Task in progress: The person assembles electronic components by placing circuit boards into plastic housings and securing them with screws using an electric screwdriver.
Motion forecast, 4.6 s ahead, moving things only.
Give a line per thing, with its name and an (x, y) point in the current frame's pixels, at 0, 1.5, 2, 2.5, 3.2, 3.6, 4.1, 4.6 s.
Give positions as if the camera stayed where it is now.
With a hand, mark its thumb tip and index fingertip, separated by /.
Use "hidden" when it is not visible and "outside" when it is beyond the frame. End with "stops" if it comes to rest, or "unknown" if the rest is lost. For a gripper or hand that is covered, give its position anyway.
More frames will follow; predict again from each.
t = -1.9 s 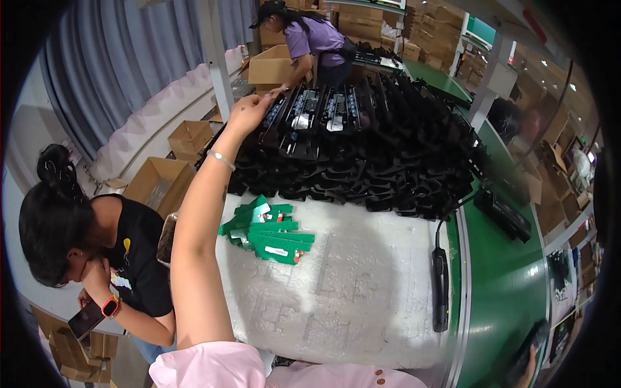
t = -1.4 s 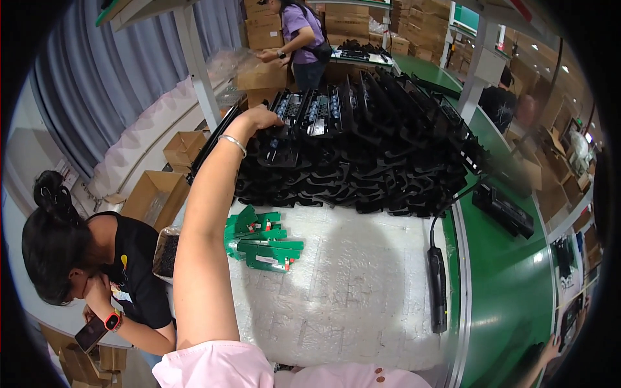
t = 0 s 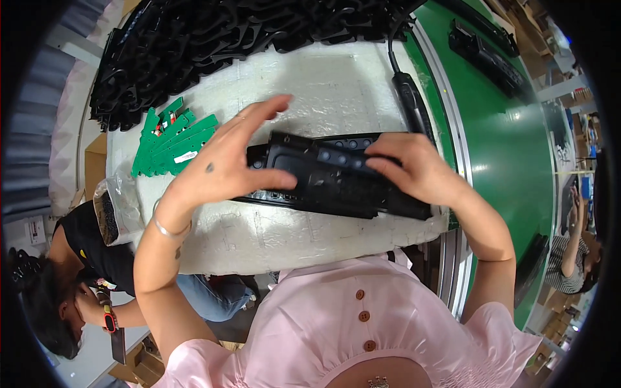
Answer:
black plastic housing: (344, 180) (383, 257) stops
black plastic housing: hidden (220, 288) (254, 292) (392, 175) stops
black plastic housing: hidden hidden hidden hidden (261, 91) (296, 239) (299, 113) (313, 104)
right hand: (376, 162)/(375, 154) (216, 285)/(207, 277) (258, 281)/(250, 272) (305, 264)/(295, 252) (353, 240)/(346, 227) (374, 184)/(341, 145) (340, 85)/(334, 77) (369, 76)/(370, 54)

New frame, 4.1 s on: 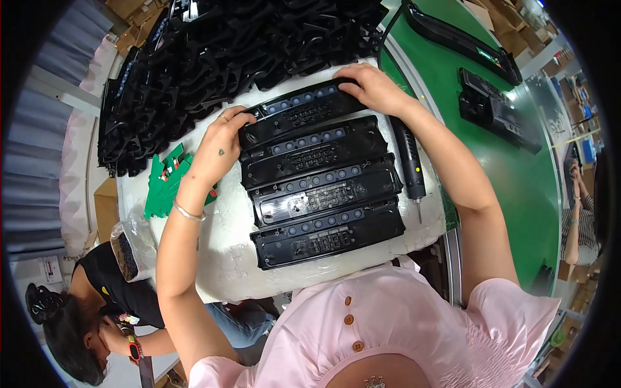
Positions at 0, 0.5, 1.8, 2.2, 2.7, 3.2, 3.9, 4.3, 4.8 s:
black plastic housing: (302, 113) (316, 103) (410, 132) stops
green circuit board: (141, 334) (141, 334) (141, 334) (266, 132) (272, 143) (281, 158) (356, 112) (345, 129) (357, 118)
left hand: (233, 132)/(252, 116) (255, 119)/(243, 94) (286, 211)/(281, 188) (289, 215)/(286, 195) (290, 214)/(283, 192) (231, 145)/(274, 114) (304, 111)/(363, 108) (320, 112)/(351, 104) (315, 117)/(345, 109)
right hand: (343, 84)/(338, 77) (372, 76)/(374, 54) (291, 133)/(268, 97) (281, 139)/(256, 105) (281, 142)/(255, 114) (293, 170)/(284, 122) (373, 157)/(380, 109) (366, 161)/(373, 125) (394, 158)/(391, 118)

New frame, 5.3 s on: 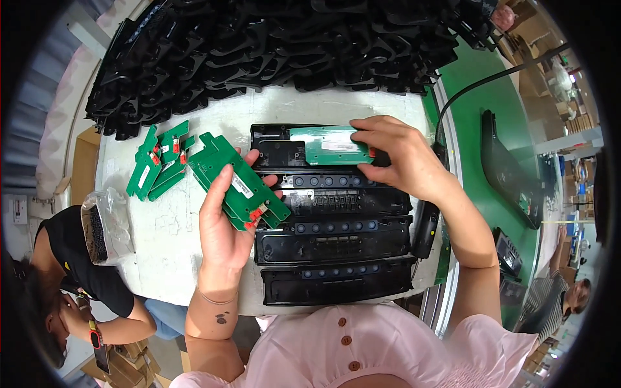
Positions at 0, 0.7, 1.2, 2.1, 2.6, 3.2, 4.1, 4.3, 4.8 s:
green circuit board: (237, 184) (234, 191) (232, 195) (348, 149) (335, 192) stops
green circuit board: hidden hidden hidden (222, 190) (218, 179) (216, 182) (268, 172) (331, 197) (334, 237)
green circuit board: hidden hidden hidden hidden (240, 200) (240, 202) (260, 213) (216, 191) (235, 191)
left hand: (222, 168)/(240, 149) (224, 171)/(243, 151) (219, 173)/(242, 153) (194, 177)/(227, 154) (205, 163)/(229, 151) (205, 165)/(234, 149) (231, 184)/(267, 153) (194, 170)/(221, 144) (220, 166)/(240, 147)
right hand: (372, 163)/(362, 134) (367, 160)/(359, 145) (372, 164)/(361, 148) (378, 185)/(370, 145) (367, 214)/(355, 191) (376, 205)/(369, 191) (315, 219)/(313, 181) (381, 228)/(375, 196) (374, 258)/(370, 240)

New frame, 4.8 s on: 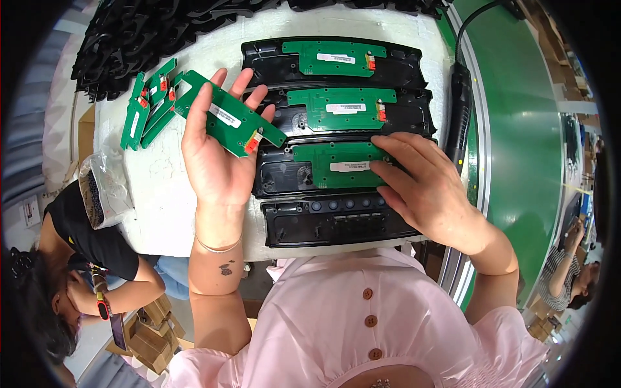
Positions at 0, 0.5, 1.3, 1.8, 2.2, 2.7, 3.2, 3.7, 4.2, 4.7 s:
green circuit board: (224, 116) (224, 119) (354, 165) (351, 218) stops
black electric screwdriver: (459, 116) (459, 116) (459, 116) (459, 116) (459, 116) (459, 116) (459, 116) (459, 116) (455, 133) (488, 151)
left hand: (203, 89)/(228, 71) (199, 93)/(230, 72) (292, 173)/(270, 107) (319, 229)/(303, 214) (321, 236)/(312, 218) (278, 233)/(253, 202) (98, 163)/(98, 165) (81, 172)/(85, 176) (85, 177)/(86, 170) (81, 181)/(79, 166)
right hand: (394, 191)/(388, 167) (400, 186)/(393, 163) (394, 209)/(395, 173) (390, 236)/(382, 218) (396, 236)/(391, 217) (405, 229)/(405, 210) (440, 190)/(439, 170) (473, 140)/(473, 115) (458, 97)/(474, 71) (508, 107)/(499, 81)

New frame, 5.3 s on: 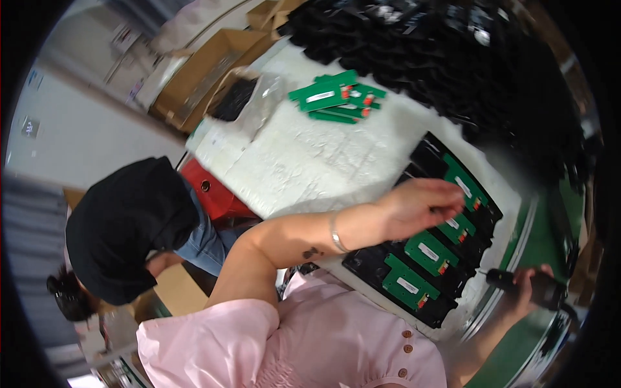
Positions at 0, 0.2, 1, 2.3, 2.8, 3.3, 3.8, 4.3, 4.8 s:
black electric screwdriver: (532, 288) (540, 303) (548, 291) (543, 167) (537, 218) (533, 156) (527, 143) (565, 218) (556, 230)
handful of small black screws: hidden hidden (458, 256) hidden (437, 220) (436, 224) (432, 211) (417, 198) (422, 200)
left hand: (454, 191)/(460, 191) (477, 218)/(481, 222) (471, 234)/(476, 243) (446, 207)/(451, 208) (444, 198)/(450, 208) (447, 201)/(459, 215) (446, 193)/(455, 208) (424, 182)/(434, 185) (422, 175)/(430, 173)
right hand: (529, 277)/(545, 264) (558, 316)/(574, 294) unknown

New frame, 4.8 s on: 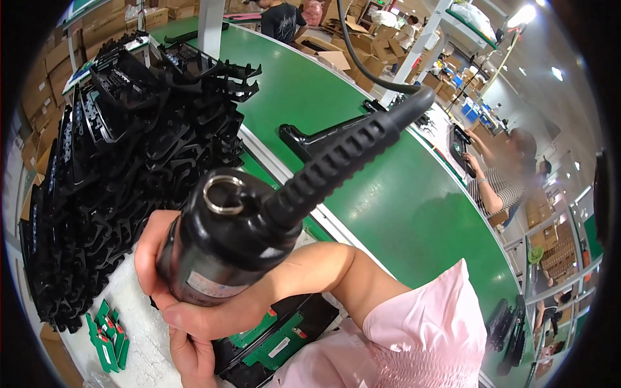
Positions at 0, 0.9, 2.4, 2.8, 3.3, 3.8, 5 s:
black electric screwdriver: (228, 238) (180, 315) (160, 198) (151, 202) (170, 277) (171, 307) (146, 200)
left hand: (176, 314)/(177, 300) (172, 314)/(188, 314) (204, 314)/(211, 304) (201, 313)/(204, 306) (174, 314)/(179, 297) (181, 313)/(189, 302) (190, 312)/(198, 304)
right hand: (177, 320)/(148, 281) (197, 328)/(168, 286) (143, 201)/(139, 189) (135, 214)/(133, 204) (176, 255)/(128, 237) (185, 321)/(141, 278) (134, 220)/(131, 212)

